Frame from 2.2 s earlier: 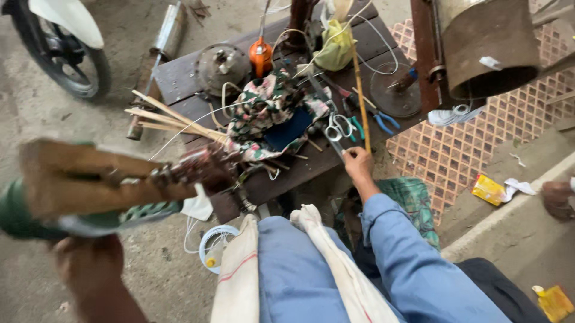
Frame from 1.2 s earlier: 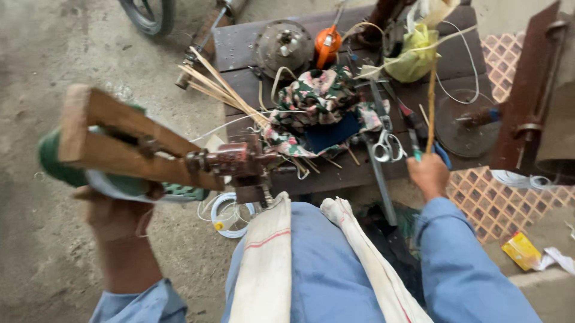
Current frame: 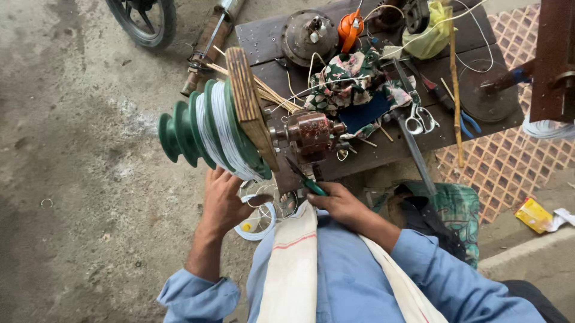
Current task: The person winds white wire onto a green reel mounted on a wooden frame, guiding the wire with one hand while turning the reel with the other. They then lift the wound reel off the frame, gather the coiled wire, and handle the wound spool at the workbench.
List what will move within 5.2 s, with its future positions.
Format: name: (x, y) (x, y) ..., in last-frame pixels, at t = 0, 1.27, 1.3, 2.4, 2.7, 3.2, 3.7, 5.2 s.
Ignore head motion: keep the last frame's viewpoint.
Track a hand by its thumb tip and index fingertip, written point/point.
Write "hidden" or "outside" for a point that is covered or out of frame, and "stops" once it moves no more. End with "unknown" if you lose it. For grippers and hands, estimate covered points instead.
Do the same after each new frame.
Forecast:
teal-handled pliers: (308, 180) (300, 165) (300, 164) (299, 197) (299, 216) (327, 210) (386, 139) (370, 146)
wooden winding frame with green reel: (252, 112) (295, 122) (295, 124) (272, 139) (268, 134) (266, 130) (260, 128) (242, 114)
green stepped reel: hidden hidden hidden (269, 202) (265, 201) (262, 199) (262, 193) (249, 188)
coil of white wire: (220, 133) (263, 145) (263, 148) (249, 150) (244, 139) (240, 140) (238, 137) (216, 123)
left hand: (267, 202)/(256, 172) (273, 168)/(262, 151) (275, 168)/(263, 152) (285, 220)/(265, 202) (284, 220)/(264, 201) (281, 219)/(263, 207) (280, 217)/(250, 206) (262, 195)/(245, 186)
right hand: (309, 198)/(304, 195) (288, 184)/(284, 179) (288, 184)/(286, 180) (303, 220)/(300, 203) (305, 249)/(303, 233) (333, 224)/(334, 212) (375, 149)/(386, 145) (281, 196)/(279, 185)

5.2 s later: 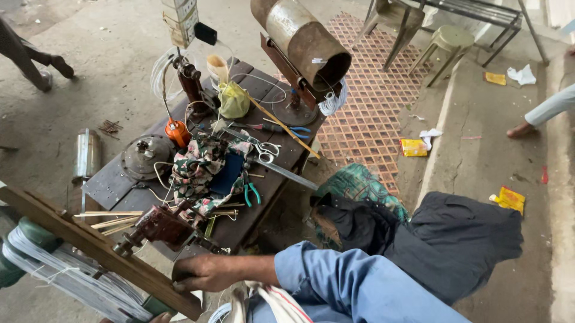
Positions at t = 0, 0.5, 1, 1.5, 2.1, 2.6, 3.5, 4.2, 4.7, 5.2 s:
wooden winding frame with green reel: (103, 251) (111, 254) (118, 252) stops
green stepped reel: (153, 308) (152, 308) (149, 310) (145, 309) (147, 308) (147, 306) (146, 310) (149, 302) (155, 288) (156, 287)
small metal nut: hidden hidden hidden hidden hidden hidden hidden (234, 262) (234, 229) (234, 230)
left hand: (168, 303)/(150, 310) (168, 322)/outside (171, 322)/(153, 308) (170, 322)/(152, 304) (168, 320)/(149, 305) (169, 318)/(150, 305) outside/(149, 309) (170, 315)/(151, 302) (176, 304)/(155, 295) (176, 303)/(156, 294)
right hand: (176, 289)/(176, 282) (180, 283)/(172, 277) (188, 281)/(175, 274) (186, 280)/(183, 276) (181, 279)/(183, 283) (187, 284)/(180, 278) (187, 289)/(184, 279) (239, 271)/(236, 270) (232, 234)/(228, 231) (240, 234)/(226, 224)

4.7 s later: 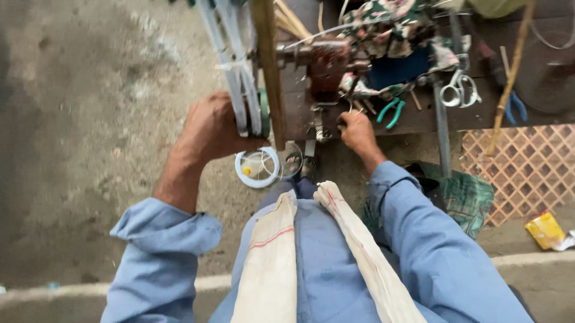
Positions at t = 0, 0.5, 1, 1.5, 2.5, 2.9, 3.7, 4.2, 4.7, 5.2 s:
wooden winding frame with green reel: (268, 54) (268, 54) (268, 54) (286, 44) (271, 28) (272, 25) (277, 21) (275, 21) (277, 22) (282, 36)
green stepped reel: (259, 113) (260, 114) (251, 124) (229, 118) (228, 112) (223, 112) (191, 107) (175, 75) (164, 36) (195, 102)
coil of white wire: (234, 65) (234, 65) (223, 60) (218, 47) (224, 34) (213, 31) (151, 18) outside outside (152, 48)
left hand: (260, 143)/(253, 119) (261, 142)/(255, 119) (249, 150)/(246, 123) (225, 137)/(225, 117) (223, 139)/(220, 113) (222, 145)/(213, 112) (182, 120)/(192, 99) (157, 66)/(183, 54) (139, 22)/(161, 26) (181, 104)/(192, 97)
right hand: (336, 125)/(337, 118) (343, 133)/(344, 113) (288, 164)/(299, 141) (260, 146)/(284, 120) (260, 134)/(278, 117) (262, 136)/(280, 117) (264, 129)/(275, 113) stops

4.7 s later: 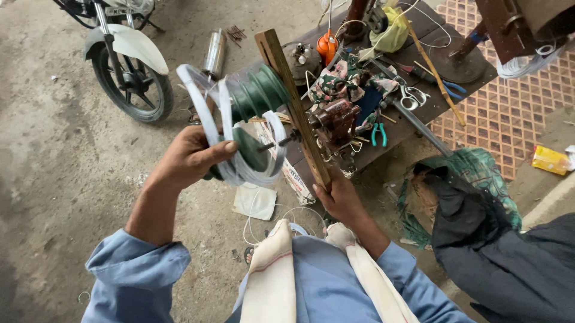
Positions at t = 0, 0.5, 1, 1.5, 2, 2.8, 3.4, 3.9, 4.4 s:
wooden winding frame with green reel: (296, 112) (303, 119) (308, 125) (306, 127) (297, 129) (306, 125) stops
green stepped reel: (246, 151) (266, 192) (300, 191) (314, 189) (312, 185) (322, 184) stops
coil of white wire: (229, 130) (233, 166) (265, 157) (274, 154) (279, 153) (288, 157) (293, 154) stops
small metal nut: (353, 160) (353, 160) (353, 160) (353, 160) (353, 160) (355, 162) (356, 163) (356, 166) (338, 174)
left hand: (232, 149)/(239, 147) (258, 198)/(261, 191) (308, 207)/(299, 193) (324, 207)/(311, 193) (322, 203)/(304, 195) (330, 203)/(320, 190) stops
right hand: (317, 186)/(321, 171) (317, 188)/(321, 171) (325, 206)/(322, 175) (327, 216)/(322, 174) (320, 220)/(321, 173) (355, 166)/(350, 157) (351, 166)/(352, 161) (348, 168)/(354, 163) (337, 177)/(333, 174)

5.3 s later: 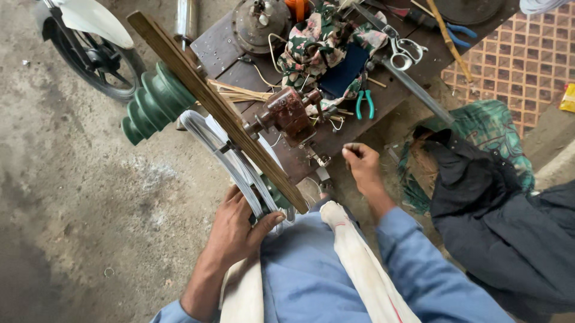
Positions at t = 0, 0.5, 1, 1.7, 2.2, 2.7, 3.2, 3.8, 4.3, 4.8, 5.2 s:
wooden winding frame with green reel: (235, 130) (235, 130) (235, 130) (235, 130) (235, 130) (235, 130) (235, 130) (249, 125) (259, 120) (246, 127) (240, 129)
coil of white wire: (232, 160) (234, 161) (234, 161) (238, 160) (236, 159) (237, 161) (234, 161) (241, 161) (243, 159) (234, 158) (240, 164)
left hand: (280, 217)/(271, 193) (280, 216)/(271, 193) (281, 217)/(271, 193) (281, 216)/(271, 195) (282, 215)/(270, 193) (282, 216)/(271, 194) (282, 216)/(272, 193) (282, 213)/(270, 196) (284, 210)/(273, 193) (278, 209)/(270, 197) (278, 203)/(269, 196)
right hand: (340, 148)/(340, 144) (333, 127)/(339, 127) (303, 182)/(307, 178) (299, 180)/(290, 171) (300, 182)/(290, 174) (291, 165)/(293, 176) (303, 180)/(294, 170) (304, 169)/(302, 176) (299, 174)/(295, 170) (345, 135)/(349, 141) (353, 107)/(367, 101)

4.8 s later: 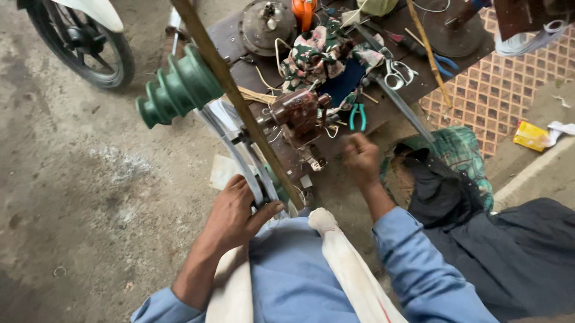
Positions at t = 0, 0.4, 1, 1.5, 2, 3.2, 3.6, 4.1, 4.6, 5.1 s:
teal-handled pliers: (358, 113) (358, 109) (356, 174) (309, 197) (308, 198) (307, 203) (309, 203) (305, 198) (358, 160) (349, 122)
wooden winding frame with green reel: (251, 124) (246, 125) (249, 125) (248, 125) (250, 126) (250, 126) (250, 126) (247, 129) (243, 122) (248, 112)
green stepped reel: (277, 192) (271, 186) (272, 190) (275, 195) (276, 196) (273, 195) (276, 194) (271, 185) (272, 186) (271, 179)
coil of white wire: (238, 153) (244, 159) (244, 159) (245, 162) (247, 163) (238, 158) (239, 156) (238, 154) (236, 152) (245, 148)
left hand: (279, 207)/(270, 194) (279, 201)/(268, 193) (282, 205)/(269, 197) (278, 211)/(272, 194) (279, 209)/(273, 194) (279, 208)/(273, 190) (282, 208)/(274, 191) (274, 202)/(269, 189) (274, 200)/(267, 188) (275, 198)/(266, 183)
right hand: (340, 143)/(342, 149) (346, 119)/(359, 114) (350, 176)/(342, 179) (305, 205)/(298, 192) (303, 208)/(295, 191) (303, 214)/(298, 197) (310, 215)/(302, 199) (304, 211)/(301, 203) (348, 163)/(350, 166) (293, 191)/(296, 174)

